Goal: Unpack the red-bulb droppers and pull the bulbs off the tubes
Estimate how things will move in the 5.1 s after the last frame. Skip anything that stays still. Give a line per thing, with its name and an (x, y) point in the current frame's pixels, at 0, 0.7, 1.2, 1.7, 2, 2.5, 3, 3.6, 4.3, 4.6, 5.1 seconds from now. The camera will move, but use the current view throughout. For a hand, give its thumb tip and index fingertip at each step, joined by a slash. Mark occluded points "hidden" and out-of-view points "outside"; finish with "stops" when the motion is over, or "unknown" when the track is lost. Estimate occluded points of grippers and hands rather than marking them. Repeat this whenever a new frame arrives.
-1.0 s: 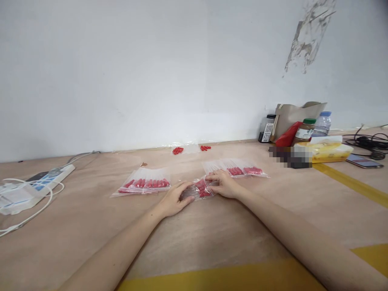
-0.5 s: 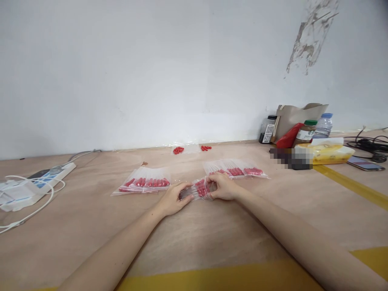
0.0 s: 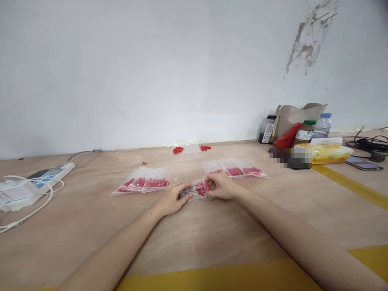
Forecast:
clear zip bag of droppers: (194, 191) (194, 191) (195, 192) (196, 192) (196, 193) (195, 193) (194, 193) (196, 199) (197, 199) (198, 200) (199, 196)
bunch of red-bulb droppers: (201, 188) (207, 182) (224, 152) (213, 162) (213, 165) (208, 171) (208, 174) stops
bunch of red-bulb droppers: hidden hidden hidden hidden hidden hidden hidden (199, 195) (203, 196) (211, 194) (228, 171)
left hand: (192, 194)/(194, 187) (190, 196)/(197, 184) (186, 201)/(197, 188) (183, 201)/(197, 189) (185, 200)/(197, 189) (188, 200)/(195, 190) (189, 194)/(193, 191) (192, 204)/(199, 189) (194, 206)/(199, 189) (194, 206)/(199, 189) (195, 200)/(200, 187)
right hand: (209, 195)/(207, 189) (209, 176)/(211, 176) (225, 149)/(227, 148) (215, 159)/(218, 160) (213, 169)/(210, 166) (208, 179)/(207, 178) (213, 171)/(212, 172) (208, 196)/(207, 193) (208, 204)/(206, 196) (214, 199)/(212, 193) (235, 168)/(232, 166)

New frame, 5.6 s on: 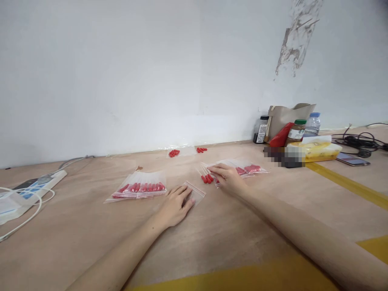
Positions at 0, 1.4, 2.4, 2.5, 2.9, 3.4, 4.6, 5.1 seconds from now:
clear zip bag of droppers: (192, 195) (152, 178) (148, 178) stops
clear zip bag of droppers: hidden hidden (220, 173) (220, 173) (231, 163) (230, 162) (189, 184) (190, 184)
left hand: (194, 199)/(193, 189) (150, 177)/(147, 173) (178, 173)/(180, 168) (178, 173)/(180, 169) (197, 169)/(195, 168) (198, 174)/(198, 171) (189, 194)/(192, 197) (190, 198)/(188, 198)
right hand: (215, 173)/(206, 169) (200, 181)/(198, 180) (230, 181)/(225, 177) (230, 179)/(226, 178) (240, 160)/(241, 164) (236, 162)/(235, 165) (199, 191)/(198, 193) (197, 193)/(195, 195)

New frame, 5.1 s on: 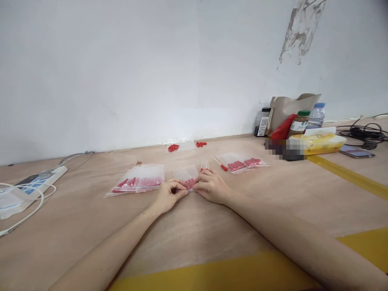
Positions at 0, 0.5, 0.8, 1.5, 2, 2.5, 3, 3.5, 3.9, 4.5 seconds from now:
clear zip bag of droppers: (187, 179) (186, 177) (185, 181) (202, 200) (201, 199) (202, 200) (201, 199) stops
bunch of red-bulb droppers: hidden hidden hidden hidden hidden hidden (209, 193) (216, 188) (239, 168) (218, 165)
left hand: (188, 192)/(186, 192) (189, 187)/(190, 190) (183, 183)/(185, 186) (195, 207)/(198, 198) (195, 207)/(197, 194) (196, 207)/(196, 197) (195, 207)/(196, 196) (194, 206)/(194, 195) (190, 188)/(191, 184) (211, 180)/(205, 162)
right hand: (195, 187)/(193, 189) (193, 186)/(194, 190) (193, 192)/(192, 196) (213, 192)/(213, 189) (211, 198)/(211, 190) (210, 203)/(208, 194) (211, 195)/(208, 191) (218, 189)/(216, 184) (245, 164)/(243, 161) (217, 168)/(214, 166)

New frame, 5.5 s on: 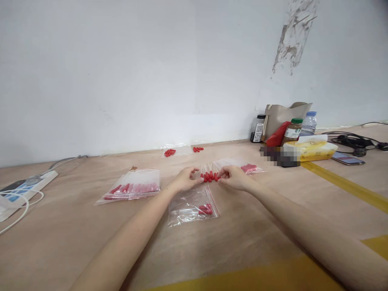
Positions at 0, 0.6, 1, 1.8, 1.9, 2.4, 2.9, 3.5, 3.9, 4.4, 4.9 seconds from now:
clear zip bag of droppers: (194, 208) (195, 207) (196, 206) (194, 211) (194, 210) (189, 212) (146, 174) (143, 180) stops
clear zip bag of droppers: (249, 167) (249, 167) (249, 167) (249, 167) (249, 167) (249, 167) (249, 166) (249, 167) (250, 151) (197, 213) (198, 208)
bunch of red-bulb droppers: (203, 210) (203, 215) (213, 202) (230, 157) (223, 168) (220, 171) (218, 174) stops
left hand: (204, 179)/(200, 170) (199, 217)/(203, 200) (198, 216)/(201, 197) (198, 219)/(203, 197) (198, 219)/(201, 197) (183, 199)/(182, 191) (142, 175)/(135, 167) (176, 195)/(177, 187) (184, 203)/(187, 195) (190, 213)/(197, 193) (194, 213)/(192, 194)
right hand: (220, 181)/(217, 179) (214, 220)/(207, 211) (217, 207)/(216, 203) (233, 160)/(231, 156) (224, 167)/(219, 163) (223, 172)/(220, 169) (239, 167)/(247, 167) (253, 173)/(246, 170) (259, 150)/(260, 150) (199, 191)/(205, 195) (207, 204)/(208, 191)

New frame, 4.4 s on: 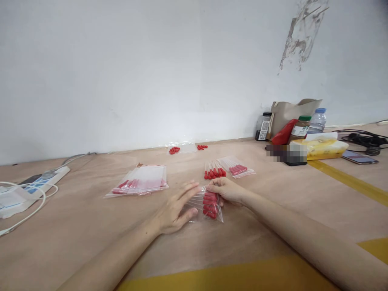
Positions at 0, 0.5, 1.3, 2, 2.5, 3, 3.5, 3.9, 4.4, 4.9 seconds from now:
clear zip bag of droppers: (204, 204) (204, 201) (197, 207) (192, 209) (191, 205) (196, 204) (197, 203) (197, 206) stops
left hand: (195, 208)/(202, 189) (198, 208)/(197, 190) (206, 195)/(210, 195) (200, 192)/(204, 195) (197, 189)/(203, 191) (193, 198)/(199, 188) (193, 212)/(196, 192) stops
right hand: (203, 187)/(210, 191) (211, 200)/(213, 187) (206, 196)/(213, 187) (210, 195)/(208, 199) (214, 200)/(210, 204) (207, 197)/(201, 191) (202, 198)/(200, 196) (202, 206)/(202, 199) (210, 209)/(206, 204) (207, 203)/(204, 198)

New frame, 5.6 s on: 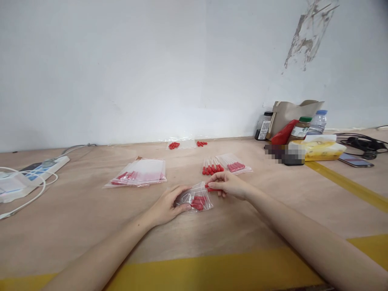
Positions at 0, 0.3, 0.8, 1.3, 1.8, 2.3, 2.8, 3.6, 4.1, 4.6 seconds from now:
red-bulb dropper: (205, 187) (232, 161) (229, 160) (225, 168) (225, 168) (225, 168) (225, 168) (225, 168) (221, 167) (225, 168)
bunch of red-bulb droppers: hidden hidden hidden hidden (197, 195) (202, 193) (216, 178) (199, 164) (201, 166) (203, 169)
left hand: (191, 206)/(193, 189) (190, 206)/(192, 189) (191, 205)/(193, 189) (191, 206)/(193, 189) (185, 200)/(190, 187) (187, 200)/(192, 187) (188, 202)/(193, 189) (198, 160)/(197, 164) unknown
right hand: (207, 186)/(209, 185) (236, 159)/(237, 159) (229, 162)/(229, 160) (224, 173)/(223, 175) (205, 207)/(196, 197) (202, 201)/(198, 194) (222, 176)/(219, 173) (200, 164)/(198, 165) (222, 161)/(221, 163) (241, 162)/(247, 163)

